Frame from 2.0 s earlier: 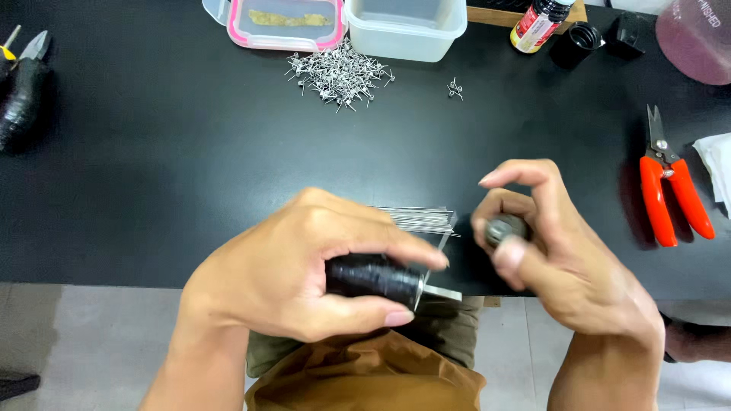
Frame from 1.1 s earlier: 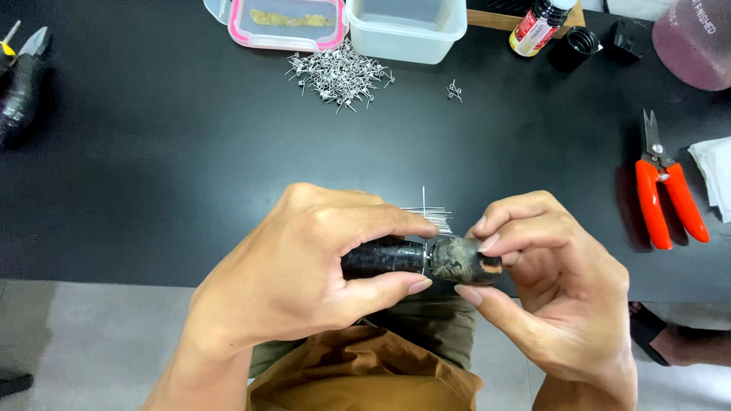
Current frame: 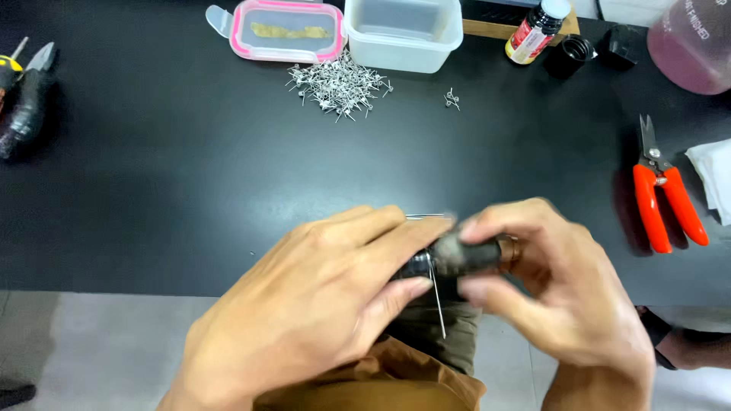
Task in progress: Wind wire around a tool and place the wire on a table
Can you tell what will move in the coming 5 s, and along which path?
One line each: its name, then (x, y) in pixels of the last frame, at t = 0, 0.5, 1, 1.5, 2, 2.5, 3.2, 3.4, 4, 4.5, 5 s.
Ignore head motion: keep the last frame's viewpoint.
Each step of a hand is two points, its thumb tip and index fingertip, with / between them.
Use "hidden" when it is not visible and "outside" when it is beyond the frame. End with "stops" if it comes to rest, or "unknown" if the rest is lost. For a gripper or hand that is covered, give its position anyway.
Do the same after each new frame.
black taped mandrel tool with metal pin: (412, 266) (415, 261) (405, 258) (405, 256) (383, 255) (355, 227) (335, 219) (334, 219) (372, 297) stops
worn gray cylindrical winding tool: (466, 253) (465, 249) (455, 241) (460, 244) (517, 223) (508, 229) (490, 240) (508, 234) (541, 250) (534, 251) (532, 253)
thin silver wire: (437, 297) (432, 279) (427, 264) (423, 257) (420, 250) (385, 223) hidden hidden hidden hidden hidden
left hand: (419, 282)/(451, 232) (412, 283)/(456, 208) (411, 281)/(404, 256) (409, 285)/(439, 174) (412, 275)/(423, 217) (379, 247)/(387, 221) (363, 239)/(376, 141) (365, 243)/(383, 168) (398, 336)/(452, 272) (401, 340)/(442, 295) (400, 343)/(439, 300)
right hand: (466, 288)/(471, 236) (502, 204)/(482, 275) (498, 225)/(436, 205) (462, 251)/(458, 254) (473, 210)/(485, 202) (465, 216)/(472, 217) (439, 233)/(440, 238) (452, 221)/(451, 229) (467, 256)/(469, 259) (462, 257)/(466, 260) (459, 259)/(466, 261)

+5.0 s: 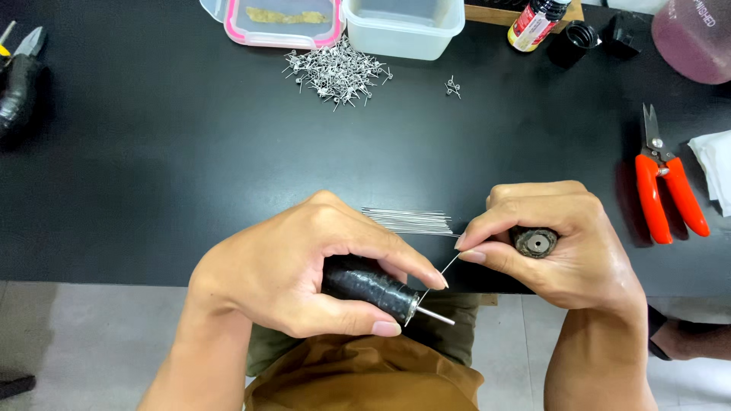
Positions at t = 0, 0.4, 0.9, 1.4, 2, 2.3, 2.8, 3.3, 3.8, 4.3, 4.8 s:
black taped mandrel tool with metal pin: (372, 288) (369, 241) (377, 244) (383, 252) (419, 258) (421, 253) (411, 246) (407, 251) (383, 249) (367, 234) (296, 150)
worn gray cylindrical winding tool: (533, 241) (483, 241) (460, 244) (460, 252) (467, 245) (466, 241) (461, 233) (459, 239) (505, 219) (509, 220) (498, 227)
thin silver wire: (433, 287) (427, 198) (425, 197) (410, 208) (426, 231) (435, 243) (429, 263) (429, 258) (420, 243) (405, 230) hidden
left hand: (399, 331)/(438, 288) (419, 284)/(428, 219) (420, 268)/(427, 221) (419, 283)/(422, 226) (412, 276)/(452, 228) (418, 274)/(470, 208) (415, 268)/(420, 234) (415, 272)/(411, 253) (414, 285)/(427, 178) (392, 252)/(401, 228) (305, 167)/(315, 62)
right hand: (459, 248)/(466, 250) (477, 264)/(503, 219) (461, 269)/(474, 264) (459, 281)/(484, 237) (520, 204)/(491, 286) (510, 196)/(472, 269) (499, 211)/(439, 189) (459, 254)/(447, 225) (493, 245)/(528, 200) (464, 205)/(475, 204) (436, 234)/(447, 197)

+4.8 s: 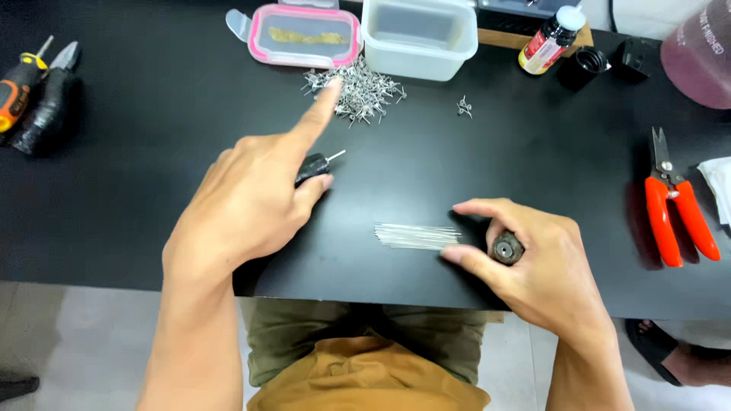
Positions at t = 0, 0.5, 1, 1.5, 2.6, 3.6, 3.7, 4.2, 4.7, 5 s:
black taped mandrel tool with metal pin: (312, 167) (334, 216) (381, 299) (386, 302) (393, 264) (430, 289) (436, 283) (425, 270) stops
worn gray cylindrical winding tool: (507, 247) (517, 245) (559, 260) (543, 258) (500, 272) (483, 286) (482, 278) (470, 256) stops
thin silver wire: hidden hidden (452, 298) (443, 304) (445, 223) (474, 315) (468, 311) (442, 297) (445, 285) (439, 273)
left hand: (320, 183)/(334, 84) (364, 240)/(386, 166) (406, 334)/(462, 275) (410, 340)/(457, 291) (436, 293)/(446, 243) (434, 316)/(467, 218) (434, 310)/(488, 208) (429, 292)/(435, 256) (425, 295)/(443, 227) (425, 290)/(410, 273)
right hand: (445, 252)/(457, 216) (462, 230)/(458, 238) (484, 268)/(485, 269) (471, 267)/(473, 270) (475, 299)/(518, 260) (479, 305)/(484, 266) (524, 248)/(485, 306) (505, 252)/(458, 234) (465, 284)/(460, 244) (472, 310)/(475, 230)

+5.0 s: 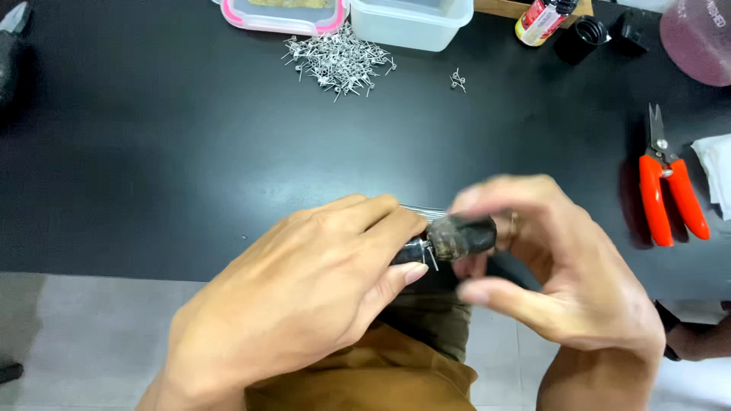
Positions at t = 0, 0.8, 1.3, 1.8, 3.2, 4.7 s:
black taped mandrel tool with metal pin: (411, 251) (382, 246) (364, 229) (291, 156) (371, 280) (388, 243)
worn gray cylindrical winding tool: (461, 235) (526, 213) (512, 219) (498, 227) (558, 232) (471, 244)
thin silver wire: (432, 255) (422, 243) (404, 229) hidden hidden hidden
thin silver wire: hidden hidden hidden hidden (442, 280) (435, 199)
left hand: (418, 273)/(401, 255) (411, 271)/(428, 184) (393, 252)/(401, 215) (314, 174)/(299, 40) (401, 322)/(460, 259) (429, 274)/(441, 219)
right hand: (467, 293)/(471, 208) (479, 200)/(493, 188) (470, 201)/(475, 205) (434, 236)/(447, 197) (478, 240)/(478, 246) (470, 273)/(486, 260)

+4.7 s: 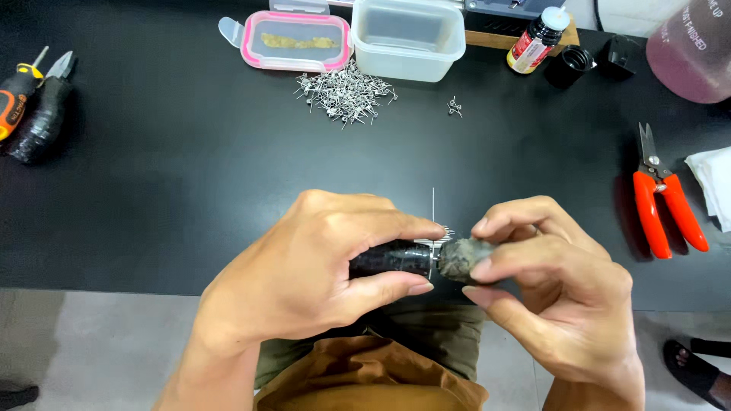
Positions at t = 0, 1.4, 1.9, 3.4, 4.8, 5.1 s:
black taped mandrel tool with metal pin: (392, 259) (423, 265) (418, 266) (368, 245) (372, 292) (376, 298)
worn gray cylindrical winding tool: (468, 259) (470, 253) (467, 254) (508, 236) (545, 259) (532, 256)
thin silver wire: (433, 219) (442, 294) (444, 284) (405, 245) hidden hidden
left hand: (429, 287)/(439, 236) (428, 284)/(435, 251) (423, 290)/(441, 207) (390, 265)/(398, 241) (395, 326)/(450, 269) (403, 336)/(449, 287)
right hand: (469, 287)/(482, 274) (518, 267)/(458, 206) (461, 278)/(460, 242) (466, 220)/(471, 223) (472, 273)/(474, 274) (461, 268)/(462, 269)

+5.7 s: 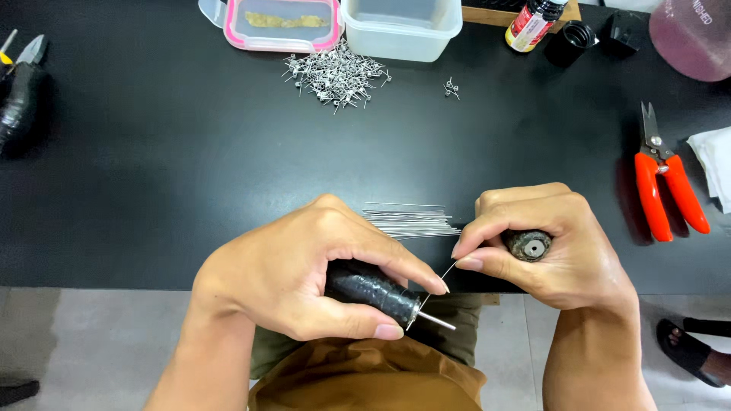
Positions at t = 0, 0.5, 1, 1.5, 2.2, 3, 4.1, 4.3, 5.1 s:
black taped mandrel tool with metal pin: (373, 291) (374, 258) (381, 250) (383, 255) (413, 261) (411, 247) (391, 259) (386, 255) (333, 184)
worn gray cylindrical winding tool: (529, 244) (488, 213) (483, 251) (467, 254) (462, 251) (456, 233) (488, 247) (527, 207) (524, 219)
thin silver wire: (432, 293) (437, 209) (434, 201) (417, 207) hidden hidden (427, 252) (423, 250) (368, 178)
left hand: (402, 333)/(442, 290) (415, 297)/(435, 238) (424, 275)/(435, 225) (423, 274)/(429, 232) (415, 290)/(457, 156) (407, 265)/(434, 221) (420, 302)/(434, 185) (415, 281)/(429, 185) (343, 203)/(358, 175)
right hand: (457, 257)/(461, 260) (504, 219)/(495, 194) (467, 281)/(495, 252) (463, 278)/(496, 243) (481, 247)/(452, 245) (496, 186)/(470, 267) (476, 276)/(495, 220) (496, 220)/(522, 175) (475, 205)/(486, 209)

